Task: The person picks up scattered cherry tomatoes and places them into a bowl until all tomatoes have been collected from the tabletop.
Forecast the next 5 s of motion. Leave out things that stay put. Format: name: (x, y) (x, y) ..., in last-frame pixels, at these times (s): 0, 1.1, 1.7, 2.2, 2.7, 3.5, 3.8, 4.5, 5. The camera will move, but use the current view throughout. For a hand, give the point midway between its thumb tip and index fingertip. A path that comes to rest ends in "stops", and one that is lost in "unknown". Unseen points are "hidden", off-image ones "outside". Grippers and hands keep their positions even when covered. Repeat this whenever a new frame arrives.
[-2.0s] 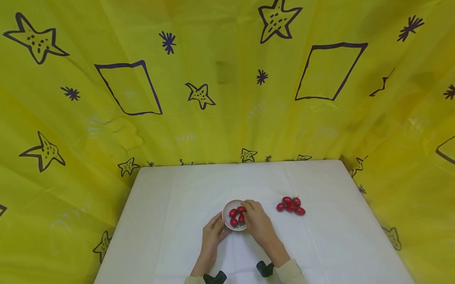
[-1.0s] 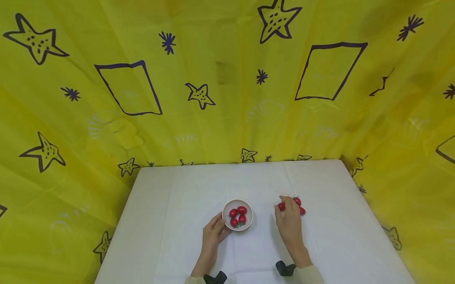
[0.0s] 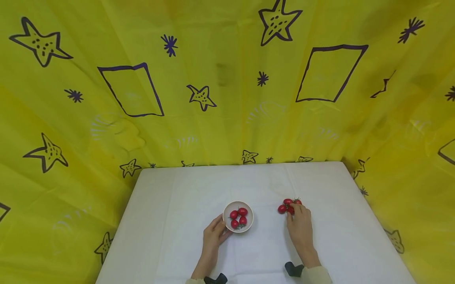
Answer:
red cherry tomato: (291, 210) (290, 212) (275, 208) (259, 208) (241, 215) stops
right hand: (294, 211) (292, 213) (277, 210) (261, 210) (243, 218) (240, 221) (240, 220) (251, 210) (265, 206)

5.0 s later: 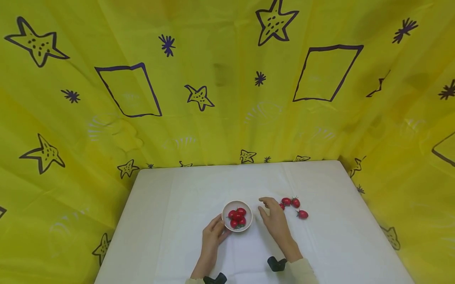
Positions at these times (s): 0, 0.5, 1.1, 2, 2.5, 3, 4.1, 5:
red cherry tomato: (282, 207) (281, 208) (278, 210) (276, 210) (273, 211) (264, 211) (238, 209) (235, 207)
right hand: (263, 205) (283, 208) (282, 211) (281, 213) (277, 213) (267, 213) (243, 210) (245, 212)

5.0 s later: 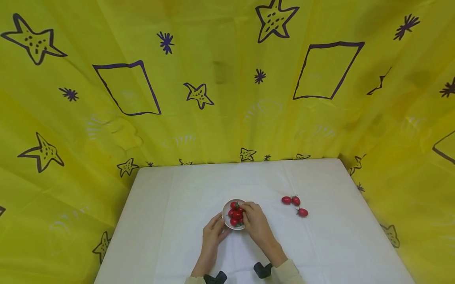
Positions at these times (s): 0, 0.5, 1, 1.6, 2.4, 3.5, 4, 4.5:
red cherry tomato: (302, 212) (302, 212) (302, 212) (300, 213) (298, 216) (273, 228) (275, 227) (264, 219)
right hand: (245, 211) (253, 208) (271, 208) (300, 210) (302, 217) (278, 220) (275, 226) (264, 219)

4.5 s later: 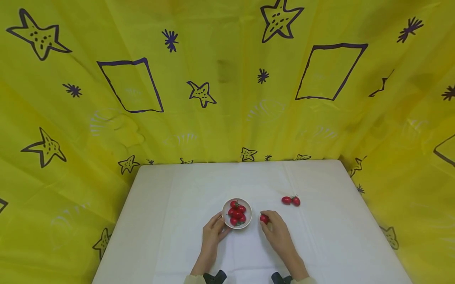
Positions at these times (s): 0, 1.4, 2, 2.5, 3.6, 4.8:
red cherry tomato: (264, 219) (246, 213) stops
right hand: (264, 219) (247, 213) (253, 209) (276, 200) (299, 201) (295, 197)

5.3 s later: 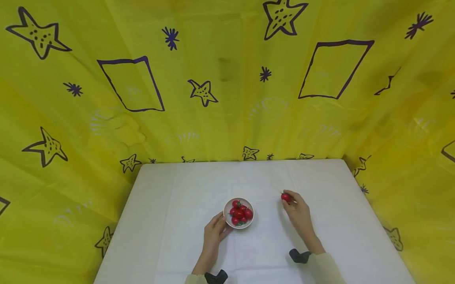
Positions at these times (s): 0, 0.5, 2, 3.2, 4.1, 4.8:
red cherry tomato: (286, 197) (269, 197) (233, 220) stops
right hand: (287, 198) (269, 199) (235, 222) (246, 215) (269, 205) (289, 200)

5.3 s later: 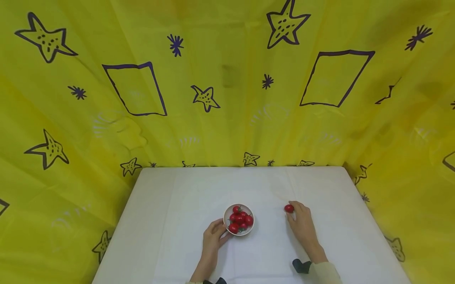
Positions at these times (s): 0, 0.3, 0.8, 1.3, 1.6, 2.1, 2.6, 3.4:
red cherry tomato: (289, 208) (287, 210) (288, 210) (285, 208) (280, 207) (268, 206) (253, 209) (235, 212)
right hand: (293, 209) (292, 211) (292, 211) (289, 210) (283, 208) (272, 207) (256, 211) (237, 214)

